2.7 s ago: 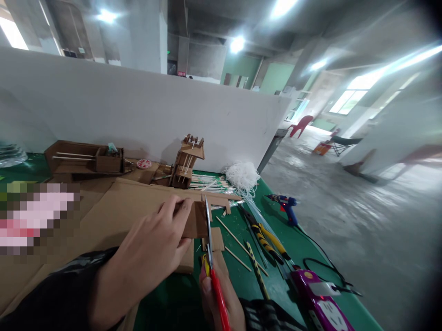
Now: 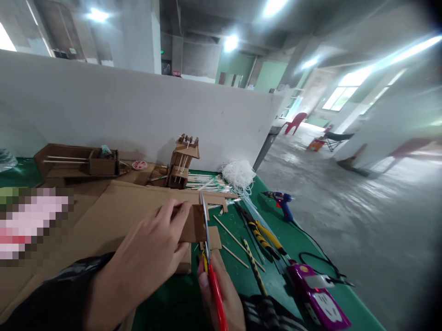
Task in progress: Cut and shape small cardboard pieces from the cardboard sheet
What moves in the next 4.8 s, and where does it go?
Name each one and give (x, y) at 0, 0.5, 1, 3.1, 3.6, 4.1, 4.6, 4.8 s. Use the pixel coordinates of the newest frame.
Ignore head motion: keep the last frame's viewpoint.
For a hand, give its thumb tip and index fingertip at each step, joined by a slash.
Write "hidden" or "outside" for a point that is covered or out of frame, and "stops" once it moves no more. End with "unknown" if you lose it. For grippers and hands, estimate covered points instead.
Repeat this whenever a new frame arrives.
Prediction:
scissors with red and yellow handles: hidden (210, 262) (210, 263) (207, 258) (212, 258) (218, 258) (224, 258) (224, 259)

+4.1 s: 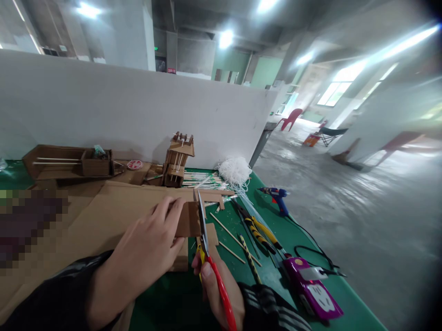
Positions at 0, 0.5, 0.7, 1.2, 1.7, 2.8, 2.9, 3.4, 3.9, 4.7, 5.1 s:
scissors with red and yellow handles: (205, 255) (210, 255) (211, 256) (207, 253) (204, 251) (217, 265) (215, 270) (201, 273) stops
small layered cardboard square: (189, 220) (188, 218) (189, 219) (189, 219) (185, 220) (132, 213) (131, 213) (126, 217) stops
left hand: (176, 231)/(184, 201) (178, 230)/(185, 198) (177, 231)/(186, 199) (180, 232)/(184, 204) (179, 231)/(180, 205) (134, 221)/(135, 199) (142, 213)/(141, 196) (171, 236)/(170, 239) (171, 232)/(171, 235) (171, 232)/(173, 234) (172, 232)/(175, 234)

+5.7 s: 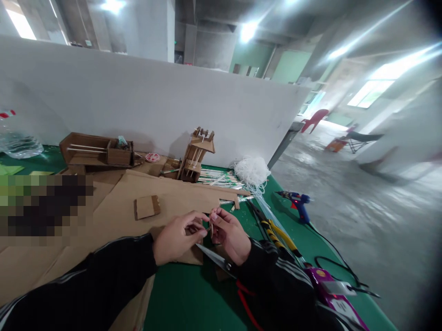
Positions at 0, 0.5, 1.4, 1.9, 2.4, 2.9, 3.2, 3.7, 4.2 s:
small layered cardboard square: (146, 207) (146, 207) (146, 207) (146, 207) (146, 207) (154, 204) (169, 210) (204, 245) (204, 240)
left hand: (205, 229)/(208, 222) (204, 230)/(208, 224) (162, 177)/(159, 180) (126, 144)/(126, 139) (136, 155)/(135, 150) (152, 215)/(162, 197) (166, 220)/(180, 197) (191, 256)/(212, 231) (190, 250)/(205, 222)
right hand: (210, 212)/(213, 216) (205, 223)/(203, 227) (202, 245)/(193, 234) (207, 251)/(199, 255) (212, 249)/(204, 253) (212, 241)/(207, 248) (211, 238)/(206, 236) (209, 242)/(204, 257) (215, 236)/(202, 237)

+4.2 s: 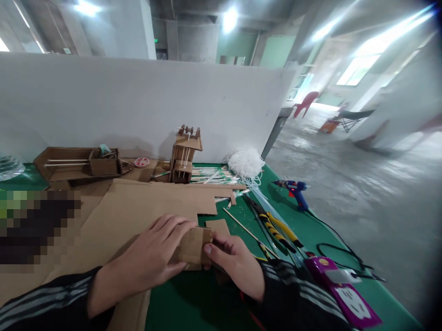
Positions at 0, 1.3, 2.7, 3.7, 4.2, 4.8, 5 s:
small layered cardboard square: (193, 248) (193, 243) (200, 255) (201, 257) (198, 257) (195, 256) (187, 247)
left hand: (182, 259)/(196, 227) (195, 266)/(195, 224) (209, 293)/(214, 249) (205, 286)/(210, 235) (205, 292)/(214, 242) (208, 290)/(209, 255) (200, 280)/(204, 254)
right hand: (204, 243)/(192, 244) (201, 262)/(196, 228) (194, 271)/(195, 235) (194, 285)/(205, 222) (189, 284)/(197, 229) (191, 289)/(201, 226) (197, 287)/(206, 224)

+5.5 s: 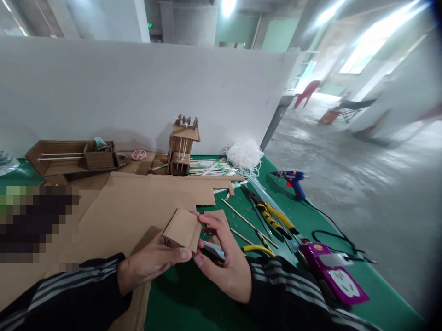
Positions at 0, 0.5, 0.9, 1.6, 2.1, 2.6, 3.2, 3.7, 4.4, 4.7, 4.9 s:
small layered cardboard square: (183, 230) (184, 231) (187, 233) (192, 245) (191, 272) (198, 256) (192, 239) (199, 234) stops
left hand: (191, 253)/(198, 240) (193, 255)/(198, 236) (201, 258)/(201, 234) (198, 268)/(208, 231) outside/(201, 297) (192, 300)/(207, 272) (186, 238)/(187, 234) (197, 261)/(189, 209) (197, 257)/(190, 213) (196, 254)/(190, 212) (196, 251)/(193, 210)
right hand: (200, 254)/(200, 218) (199, 251)/(198, 219) (203, 254)/(196, 222) (188, 269)/(192, 224) (202, 253)/(191, 244) (207, 239)/(209, 243) (201, 239)/(204, 240) (206, 231)/(206, 236) stops

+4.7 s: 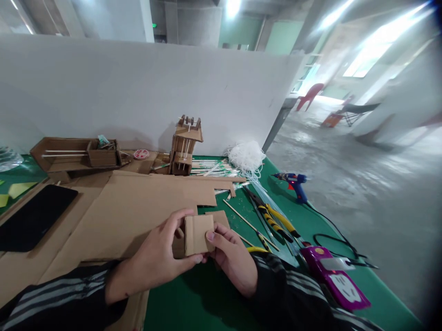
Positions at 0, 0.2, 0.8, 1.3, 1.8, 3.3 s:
small layered cardboard square: (199, 234) (200, 232) (204, 224) (204, 227) (203, 229) (199, 234)
left hand: (197, 254)/(192, 212) (197, 251)/(195, 210) (191, 237)/(196, 221) (192, 242)/(192, 211) (193, 243)/(194, 210) (194, 255)/(194, 215)
right hand: (207, 232)/(207, 237) (208, 229)/(207, 235) (211, 223)/(205, 227) (210, 226)/(209, 231) (209, 228)/(209, 233) (205, 232)/(208, 239)

